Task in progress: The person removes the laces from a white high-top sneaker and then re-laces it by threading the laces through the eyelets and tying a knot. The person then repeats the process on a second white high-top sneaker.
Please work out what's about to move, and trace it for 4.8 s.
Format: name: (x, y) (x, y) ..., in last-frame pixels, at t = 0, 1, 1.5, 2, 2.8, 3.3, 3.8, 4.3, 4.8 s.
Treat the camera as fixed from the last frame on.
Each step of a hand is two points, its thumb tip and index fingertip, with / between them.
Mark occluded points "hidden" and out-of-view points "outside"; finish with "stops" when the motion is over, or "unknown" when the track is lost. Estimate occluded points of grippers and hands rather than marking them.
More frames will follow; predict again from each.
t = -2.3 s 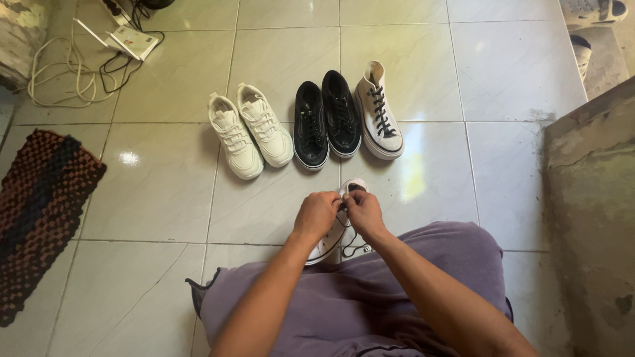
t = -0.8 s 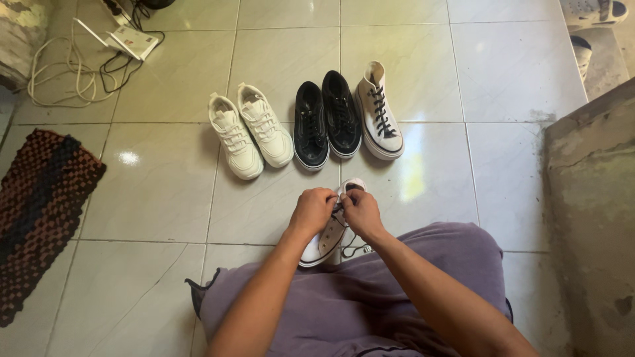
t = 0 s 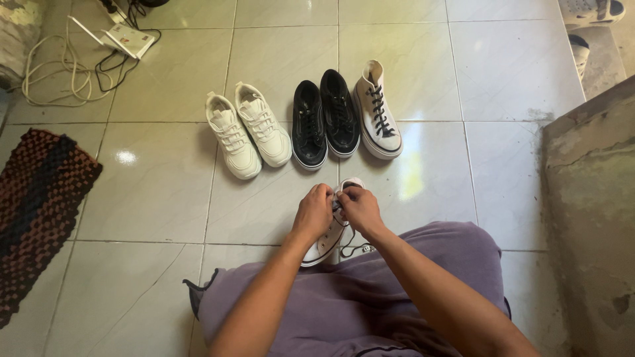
white high-top sneaker: (329, 230) (324, 227) (326, 226) (329, 221) (330, 233) (321, 217) stops
black shoelace: (342, 214) (330, 199) (339, 199) (320, 183) (347, 209) (347, 194) (347, 184) (346, 181) (340, 182)
left hand: (330, 196)/(329, 192) (263, 167)/(268, 173) (314, 182)/(316, 202) (284, 162)/(291, 174) (337, 194)/(329, 196) (362, 212)/(360, 214) (357, 207)/(355, 210) (360, 208)/(356, 211) (356, 202)/(354, 206)
right hand: (339, 192)/(338, 197) (352, 197)/(357, 208) (348, 210)/(351, 205) (353, 202)/(353, 200) (342, 186)/(341, 181) (331, 175)/(335, 174) (341, 164)/(348, 168) (341, 156)/(346, 162) (350, 192)/(356, 191)

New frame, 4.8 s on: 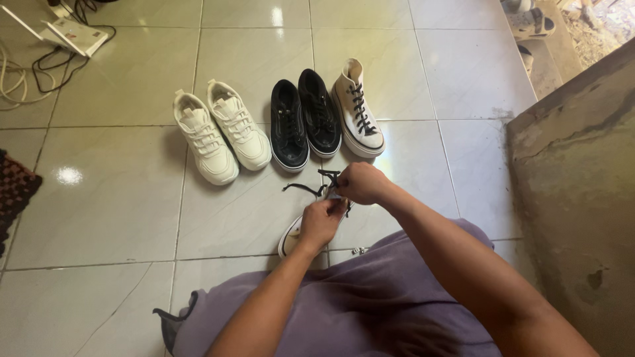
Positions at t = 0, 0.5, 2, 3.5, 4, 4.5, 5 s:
white high-top sneaker: (308, 220) (308, 220) (323, 227) (318, 224) (320, 228) (315, 227) (330, 228)
black shoelace: (327, 181) (329, 181) (333, 180) (271, 186) (276, 188) (301, 184) (322, 177)
left hand: (347, 201)/(343, 205) (352, 207)/(350, 206) (327, 196)/(326, 185) (226, 178)/(231, 179) (323, 191)/(326, 182) (290, 180)/(287, 176) (301, 137)/(300, 132)
right hand: (339, 191)/(344, 190) (322, 167)/(332, 168) (353, 191)/(350, 186) (361, 202)/(357, 192) (344, 186)/(334, 171) (356, 194)/(353, 196) (354, 219)/(357, 218)

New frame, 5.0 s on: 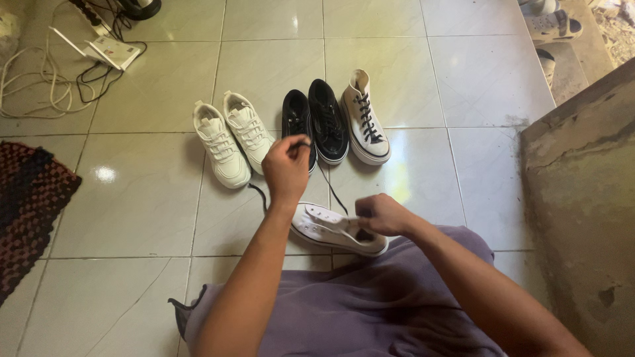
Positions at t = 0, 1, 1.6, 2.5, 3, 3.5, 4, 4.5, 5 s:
white high-top sneaker: (335, 229) (328, 224) (318, 225) (324, 215) (324, 221) (324, 222) (326, 227) stops
black shoelace: (325, 180) (324, 146) (299, 164) (349, 187) (368, 178) (384, 160) (369, 206) (362, 159) (338, 221)
left hand: (306, 143)/(306, 138) (330, 115)/(327, 109) (293, 106)/(298, 121) (346, 233)/(338, 230) (340, 247)/(325, 224) (329, 235)/(325, 223) (325, 212)/(299, 169) (268, 195)/(273, 209) (321, 191)/(322, 201)
right hand: (358, 221)/(361, 221) (340, 225)/(345, 223) (331, 248)/(332, 246) (354, 198)/(348, 209) (393, 109)/(385, 99) (445, 64)/(439, 44) (342, 180)/(334, 177) (381, 148)/(377, 141) (327, 189)/(323, 181)

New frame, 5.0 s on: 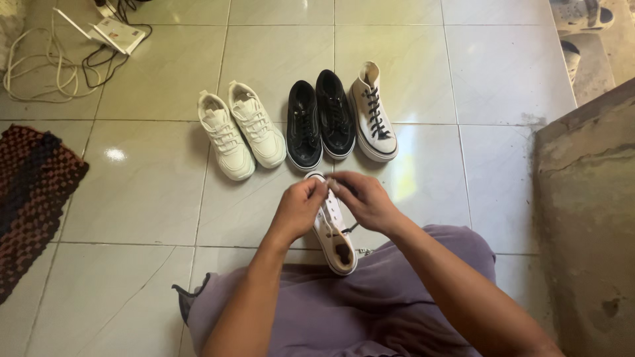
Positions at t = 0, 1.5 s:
black shoelace: (342, 218) (358, 183)
left hand: (327, 186)/(327, 197) (347, 225)/(344, 220)
right hand: (332, 186)/(329, 177) (355, 157)/(353, 150)

